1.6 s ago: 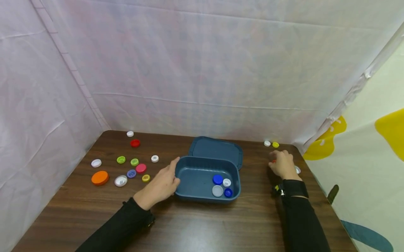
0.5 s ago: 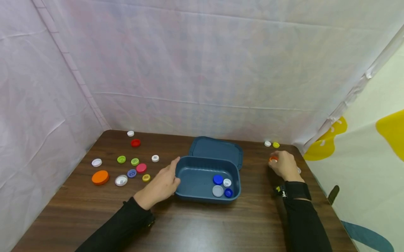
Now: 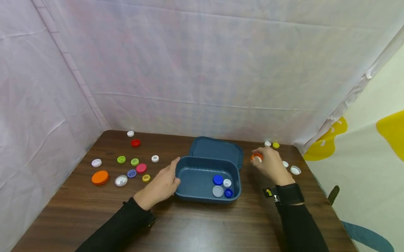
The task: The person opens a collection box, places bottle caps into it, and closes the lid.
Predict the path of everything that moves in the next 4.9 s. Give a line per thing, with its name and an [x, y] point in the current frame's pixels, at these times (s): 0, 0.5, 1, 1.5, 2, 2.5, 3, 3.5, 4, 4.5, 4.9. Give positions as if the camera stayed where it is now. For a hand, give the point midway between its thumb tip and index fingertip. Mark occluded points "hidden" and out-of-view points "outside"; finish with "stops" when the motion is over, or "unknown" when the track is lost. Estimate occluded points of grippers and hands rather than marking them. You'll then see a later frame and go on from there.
orange bottle cap with white liner: [257, 158] [233, 165] [221, 179] [220, 185] stops
small white bottle cap: [268, 143] [268, 143] [268, 143] [268, 143] [268, 143] [268, 143] [268, 143] [266, 146] [267, 150] [265, 151] [250, 148]
right hand: [251, 156] [225, 165] [215, 181] [215, 179] [227, 160] [248, 148] [261, 146] [262, 147] [263, 151] [260, 149] [245, 147]

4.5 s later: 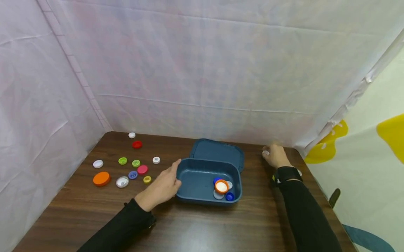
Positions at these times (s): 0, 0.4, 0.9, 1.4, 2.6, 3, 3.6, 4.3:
small white bottle cap: [266, 153] [251, 150] [224, 170] [199, 196] stops
right hand: [261, 151] [246, 149] [220, 171] [211, 183] [247, 149] [266, 146] [268, 148] [264, 152]

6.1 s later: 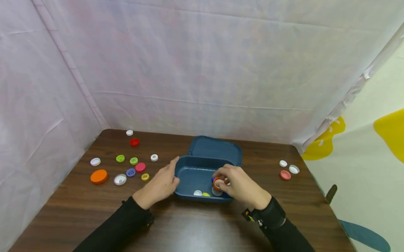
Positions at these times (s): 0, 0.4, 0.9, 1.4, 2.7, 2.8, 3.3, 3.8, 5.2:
wide white bottle cap: [294, 169] [294, 169] [294, 169] hidden [275, 163] [271, 163] [240, 163] [216, 182] [207, 193]
right hand: [213, 181] [227, 169] [253, 157] [277, 161] [271, 162] [267, 160] [235, 163] [212, 179] [241, 158]

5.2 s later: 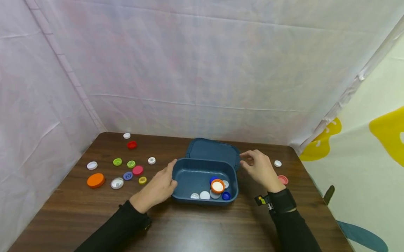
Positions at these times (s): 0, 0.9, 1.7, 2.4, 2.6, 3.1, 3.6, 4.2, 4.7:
small white bottle cap: [278, 163] hidden hidden [261, 164] [249, 163] [218, 178] [194, 188] stops
right hand: [239, 160] [263, 161] [268, 164] [257, 162] [244, 161] [214, 179] [211, 180] [225, 171] [255, 169]

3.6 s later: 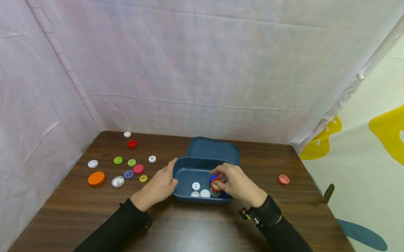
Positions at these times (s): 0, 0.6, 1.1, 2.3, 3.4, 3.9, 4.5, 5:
salmon pink bottle cap: [283, 179] [283, 179] hidden [276, 177] [230, 171] [208, 182] [204, 184] [204, 184]
right hand: [211, 179] [225, 170] [255, 168] [275, 178] [224, 171] [204, 182] [205, 181] [215, 172]

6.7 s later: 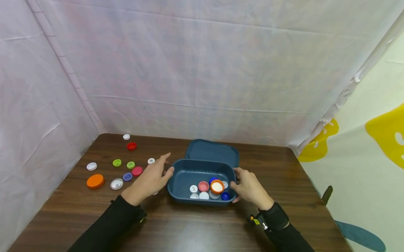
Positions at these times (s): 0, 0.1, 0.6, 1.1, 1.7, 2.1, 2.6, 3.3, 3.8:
small white bottle cap: [151, 161] [151, 161] [151, 161] [153, 161] [152, 162] [159, 159] [180, 170] [187, 182] [187, 182]
left hand: [171, 162] [169, 160] [160, 157] [155, 164] [154, 163] [161, 162] [182, 174] [186, 179] [171, 170]

